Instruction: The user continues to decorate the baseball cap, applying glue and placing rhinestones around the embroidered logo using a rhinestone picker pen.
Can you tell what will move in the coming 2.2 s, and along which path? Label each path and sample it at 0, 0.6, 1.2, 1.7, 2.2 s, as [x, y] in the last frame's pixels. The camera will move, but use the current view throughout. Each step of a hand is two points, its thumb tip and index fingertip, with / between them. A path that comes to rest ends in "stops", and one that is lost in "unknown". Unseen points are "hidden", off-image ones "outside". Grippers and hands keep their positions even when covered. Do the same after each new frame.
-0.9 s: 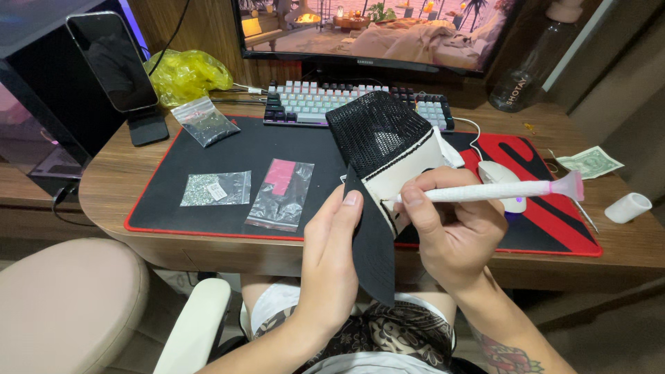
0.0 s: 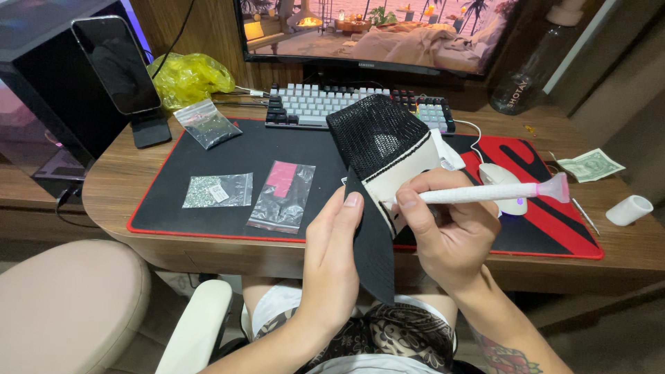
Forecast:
black and white baseball cap: [382, 179] [374, 176] [276, 128] [285, 132] [291, 134]
white and pink rhinestone picker pen: [478, 193] [495, 163] [419, 154] [405, 156] [397, 159]
left hand: [357, 196]/[385, 182] [337, 189]/[334, 180] [229, 132]/[243, 143] [237, 134]/[244, 151] [243, 138]/[253, 152]
right hand: [405, 190]/[408, 196] [440, 166]/[437, 173] [389, 163]/[388, 167] [379, 174]/[381, 179] [372, 180]/[374, 183]

